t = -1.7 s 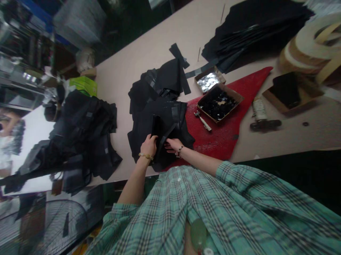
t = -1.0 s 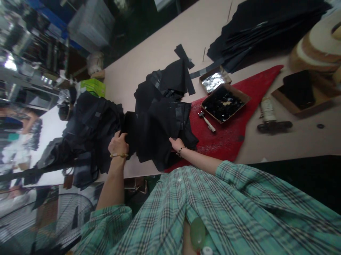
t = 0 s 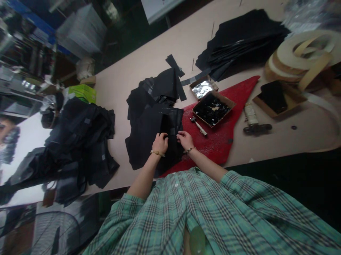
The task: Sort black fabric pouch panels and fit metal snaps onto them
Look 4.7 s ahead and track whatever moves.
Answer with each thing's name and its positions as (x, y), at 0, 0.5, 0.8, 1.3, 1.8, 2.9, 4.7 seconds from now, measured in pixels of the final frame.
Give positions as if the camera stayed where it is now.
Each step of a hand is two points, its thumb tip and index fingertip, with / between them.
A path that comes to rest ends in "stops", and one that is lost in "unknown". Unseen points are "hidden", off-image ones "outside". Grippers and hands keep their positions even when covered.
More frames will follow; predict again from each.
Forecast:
bunch of black fabric panels: (163, 135) (137, 133) (140, 127) (159, 127) (122, 124) hidden hidden
black fabric panel: hidden hidden hidden hidden (155, 138) (151, 125) hidden
left hand: (166, 138)/(166, 135) (131, 135)/(130, 126) (148, 132)/(152, 125) (173, 132)/(167, 129) (113, 125)/(106, 114) (159, 129)/(161, 125) unknown
right hand: (177, 135)/(177, 133) (176, 133)/(175, 129) (176, 130)/(174, 129) (170, 127)/(168, 128) (174, 126)/(174, 123) (159, 132)/(165, 118) (160, 149)/(166, 140)

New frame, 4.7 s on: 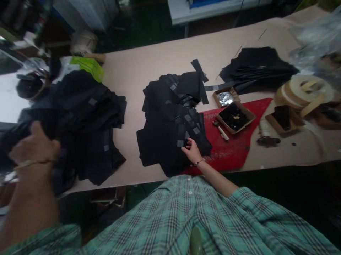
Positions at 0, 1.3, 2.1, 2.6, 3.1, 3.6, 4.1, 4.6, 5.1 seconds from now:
bunch of black fabric panels: (164, 143) (166, 137) (172, 135) (172, 134) (173, 134) (174, 134) (174, 133) (172, 133) (131, 112)
right hand: (182, 147)/(187, 139) (182, 147)/(183, 147) (194, 138)/(193, 133) (200, 136)/(202, 134) (186, 145)/(185, 142) (198, 130)/(200, 127) (197, 128)/(200, 125) (192, 135)/(191, 131) (197, 133)/(202, 129)

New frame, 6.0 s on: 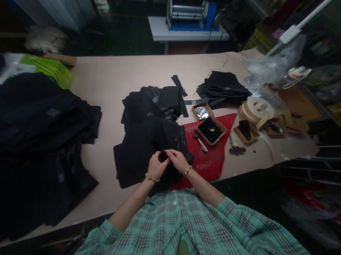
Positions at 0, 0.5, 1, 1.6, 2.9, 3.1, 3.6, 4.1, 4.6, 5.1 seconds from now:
black fabric panel: (149, 147) (66, 169) (41, 186) (41, 186) hidden hidden hidden hidden hidden hidden
bunch of black fabric panels: hidden (145, 151) (145, 151) (148, 149) (153, 134) (155, 134) (153, 135) stops
left hand: (167, 157)/(164, 152) (55, 171)/(48, 165) unknown
right hand: (168, 151)/(165, 152) (167, 153)/(167, 151) (172, 154)/(172, 152) (173, 155)/(174, 152) (171, 146)/(171, 142) (171, 143)/(171, 140) (170, 148)/(170, 144) (168, 148)/(167, 145) (169, 147)/(169, 144) (166, 152)/(167, 146)

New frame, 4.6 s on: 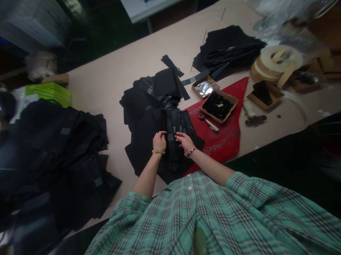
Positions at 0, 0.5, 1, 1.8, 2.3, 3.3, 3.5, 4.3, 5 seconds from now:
bunch of black fabric panels: (157, 130) (156, 131) (158, 129) (154, 138) hidden hidden hidden hidden hidden
left hand: (164, 135)/(166, 133) (165, 137)/(161, 129) (168, 136)/(166, 135) (143, 136)/(144, 129) unknown
right hand: (176, 137)/(175, 134) (174, 142)/(174, 136) (171, 150)/(168, 142) (176, 138)/(177, 133) (176, 136)/(176, 132) (174, 139)/(173, 135) (173, 142)/(171, 137) (175, 141)/(175, 131) (178, 139)/(176, 129)

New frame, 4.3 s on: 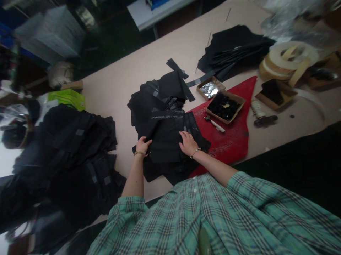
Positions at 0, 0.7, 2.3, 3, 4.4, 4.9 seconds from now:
bunch of black fabric panels with taped edges: (164, 137) (164, 137) (180, 143) (180, 145) (170, 139) (170, 138)
left hand: (152, 141)/(148, 140) (151, 140)/(147, 138) (178, 145)/(176, 142) (173, 145)/(174, 144) unknown
right hand: (180, 142)/(179, 132) (183, 140)/(181, 131) (179, 118)/(179, 120) (179, 117)/(180, 119) (202, 124)/(199, 123) (202, 123)/(200, 123)

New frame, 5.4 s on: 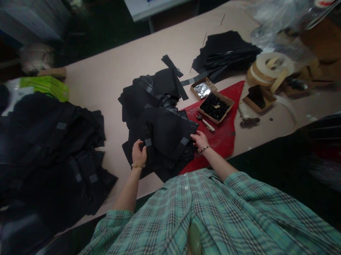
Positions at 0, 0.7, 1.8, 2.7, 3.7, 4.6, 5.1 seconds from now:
bunch of black fabric panels with taped edges: (165, 136) (157, 139) (79, 136) hidden hidden hidden hidden
bunch of black fabric panels: hidden hidden (153, 136) (157, 130) (144, 127) (158, 127) (160, 127)
left hand: (145, 146)/(143, 142) (135, 141)/(135, 138) (98, 135)/(97, 124) (165, 138)/(165, 137) (141, 130)/(136, 125) (167, 136)/(165, 133) (171, 132)/(170, 131)
right hand: (190, 135)/(192, 132) (182, 143)/(182, 141) (178, 139)/(176, 134) (172, 138)/(170, 136) (166, 147)/(164, 140) (171, 136)/(171, 134) (173, 134)/(175, 130)

